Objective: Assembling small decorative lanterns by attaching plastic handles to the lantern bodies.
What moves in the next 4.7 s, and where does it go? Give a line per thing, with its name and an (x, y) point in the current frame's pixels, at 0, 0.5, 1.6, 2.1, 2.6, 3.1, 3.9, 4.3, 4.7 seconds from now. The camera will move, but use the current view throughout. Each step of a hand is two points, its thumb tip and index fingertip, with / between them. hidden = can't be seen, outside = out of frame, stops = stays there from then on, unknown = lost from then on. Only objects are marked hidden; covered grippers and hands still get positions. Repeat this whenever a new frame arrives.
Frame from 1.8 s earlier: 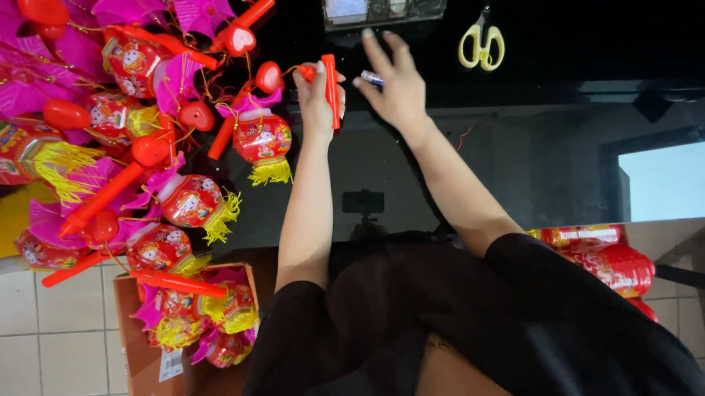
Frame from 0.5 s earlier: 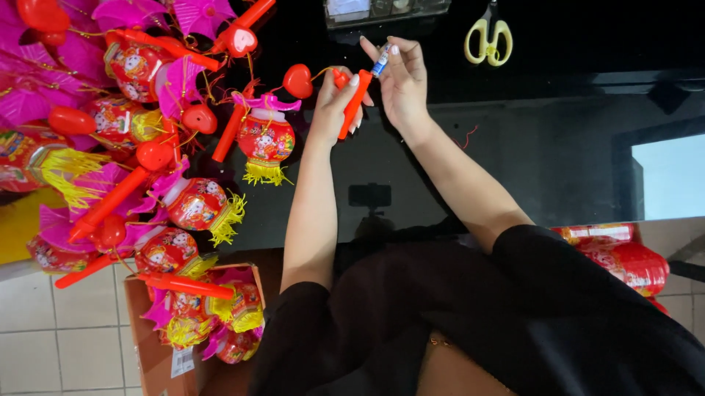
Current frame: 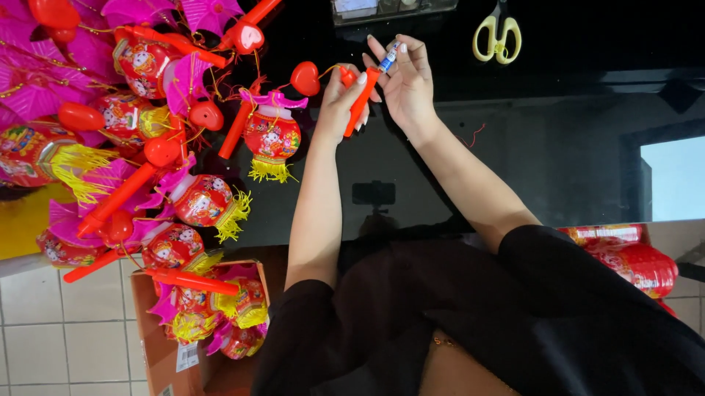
left hand: (362, 75)/(359, 80) (367, 80)/(362, 84) (325, 69)/(334, 54) (341, 72)/(341, 56) (342, 72)/(343, 51) (343, 73)/(352, 57) (342, 76)/(343, 63) (342, 73)/(341, 60) (345, 77)/(345, 55)
right hand: (402, 47)/(398, 42) (391, 53)/(389, 51) (353, 105)/(351, 75) (363, 101)/(358, 72) (370, 85)/(366, 92) (355, 99)/(356, 94) (362, 91)/(357, 101) (357, 94)/(363, 96) (362, 87)/(365, 95)

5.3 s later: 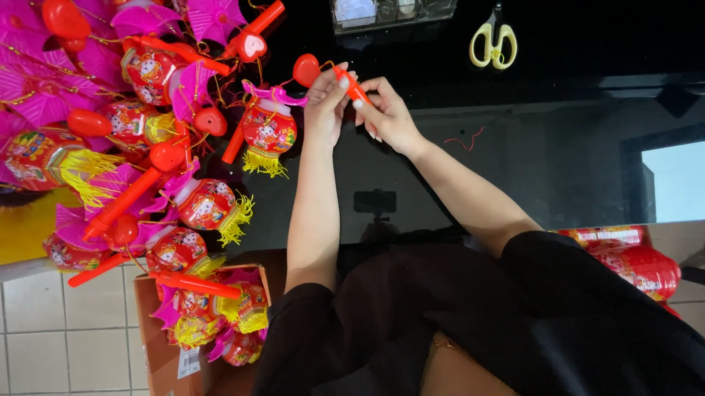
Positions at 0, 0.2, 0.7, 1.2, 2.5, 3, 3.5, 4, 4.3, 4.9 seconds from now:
red plastic tube handle: (361, 99) (366, 108) (367, 109) (374, 111) (439, 85) (444, 52) (397, 72) (396, 76) stops
red lantern with pink top, yellow tassel and heart charm: (270, 129) (270, 129) (270, 129) (270, 129) (385, 100) (400, 108) (332, 72) stops
left hand: (346, 82)/(344, 66) (345, 82)/(347, 64) (346, 81)/(348, 65) (353, 96)/(359, 70) (387, 133)/(385, 69) (385, 122)/(393, 94) (305, 67)/(329, 59) (316, 65)/(337, 62) stops
right hand: (357, 100)/(356, 95) (367, 88)/(351, 104) (364, 89)/(358, 109) (376, 87)/(360, 120) (455, 87)/(413, 100) (458, 50)/(421, 44) (400, 53)/(377, 55) (391, 55)/(377, 54) stops

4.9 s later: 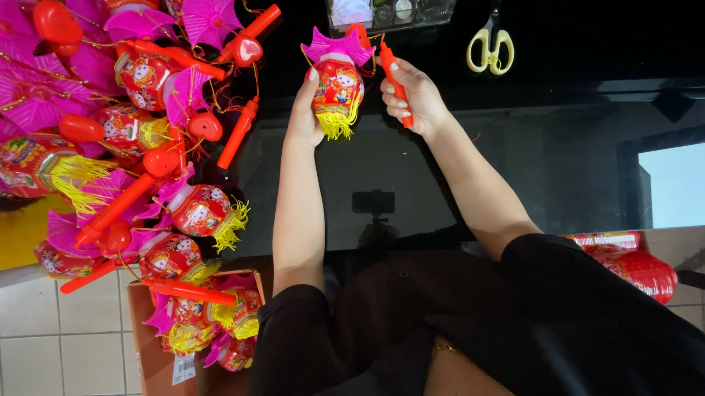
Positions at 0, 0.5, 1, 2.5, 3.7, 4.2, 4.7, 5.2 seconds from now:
red plastic tube handle: (397, 87) (393, 88) (397, 93) (418, 182) (426, 211) (419, 205) (430, 186) (401, 123)
red lantern with pink top, yellow tassel and heart charm: (337, 87) (337, 87) (341, 84) (364, 164) (376, 198) (371, 207) (354, 165) (369, 136)
left hand: (317, 74)/(338, 68) (316, 73)/(337, 68) (320, 82)/(334, 76) (330, 161)/(374, 161) (381, 228)/(360, 164) (370, 215)/(367, 235) (363, 207)/(359, 141) (349, 134)/(362, 115)
right hand: (391, 65)/(377, 62) (387, 66)/(376, 64) (391, 67)/(377, 65) (428, 151)/(402, 155) (417, 227)/(423, 211) (424, 255)/(413, 250) (428, 196)/(412, 186) (395, 124)/(381, 103)

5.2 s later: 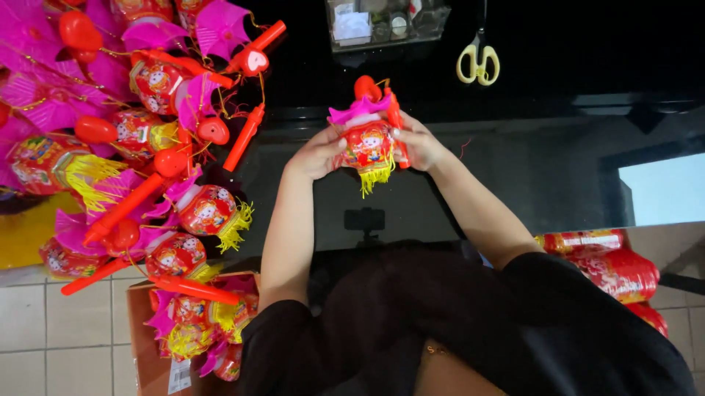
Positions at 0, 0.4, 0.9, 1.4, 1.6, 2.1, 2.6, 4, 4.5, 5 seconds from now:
red lantern with pink top, yellow tassel and heart charm: (368, 142) (374, 137) (366, 140) (366, 138) (363, 136) (363, 127) (369, 128) (365, 129) (359, 131) (319, 139)
left hand: (350, 140)/(362, 123) (348, 134)/(352, 119) (343, 143)/(348, 129) (356, 151)/(353, 118) (348, 145)/(350, 117) (350, 138)/(350, 119) (344, 136)/(355, 123) (352, 142)/(357, 122) (348, 123)/(353, 117) (314, 138)/(294, 134)
right hand: (392, 131)/(379, 112) (396, 133)/(383, 110) (391, 145)/(376, 133) (382, 150)/(374, 111) (387, 155)/(380, 115) (379, 143)/(382, 107) (387, 138)/(387, 110) (391, 133)/(385, 108) (382, 134)/(378, 106) (400, 115)/(385, 92)

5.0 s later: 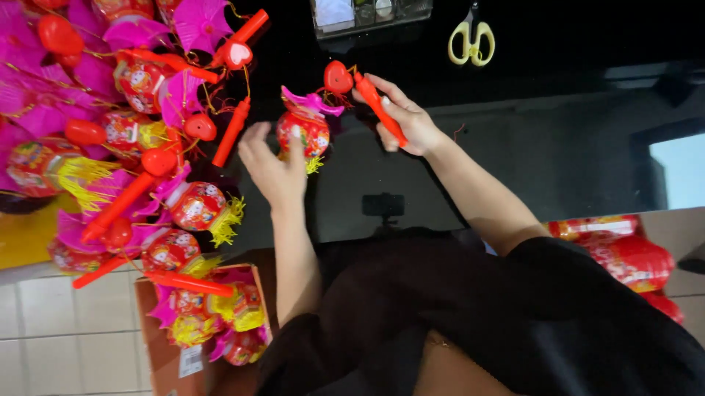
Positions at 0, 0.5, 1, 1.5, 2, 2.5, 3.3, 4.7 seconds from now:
red plastic tube handle: (380, 110) (395, 106) (380, 105) (382, 100) (374, 102) (370, 96) (374, 102) (348, 109)
red lantern with pink top, yellow tassel and heart charm: (304, 132) (286, 136) stops
left hand: (293, 132)/(274, 128) (380, 105)/(380, 108) (369, 108)/(369, 99) (356, 103)/(355, 86) (341, 96)/(345, 91) (337, 95)/(342, 88) (338, 99)/(343, 92) (315, 92)/(328, 87)
right hand: (384, 103)/(369, 79) (394, 105)/(385, 93) (394, 104)/(383, 100) (399, 96)/(390, 91) (390, 108)/(398, 92) (390, 104)/(395, 92) (386, 109)/(391, 103) (350, 96)/(350, 93)

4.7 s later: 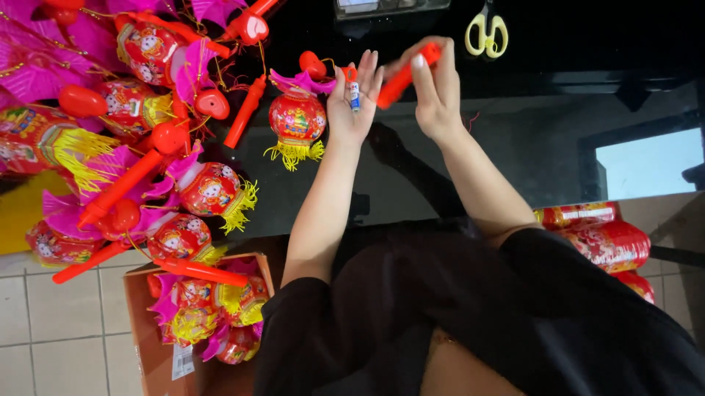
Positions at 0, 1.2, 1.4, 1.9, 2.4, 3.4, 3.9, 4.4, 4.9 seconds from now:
small blue and white battery: (355, 96) (375, 54) stops
red plastic tube handle: (405, 77) (378, 94) (375, 91) (383, 95) (382, 84) stops
left hand: (338, 69)/(351, 65) (349, 63)/(354, 62) (347, 62)/(352, 62) (353, 70)/(358, 58) (355, 66)/(355, 51) (356, 70)/(356, 52) (357, 71)/(355, 55) (360, 74)/(356, 54) (353, 71)/(349, 55)
right hand: (412, 62)/(407, 61) (382, 109)/(383, 100) (381, 107)/(380, 100) (391, 109)/(394, 98) (391, 100)/(393, 85) (399, 91)/(398, 98) (393, 96)/(400, 91) (397, 95)/(393, 93) (394, 93)/(399, 79)

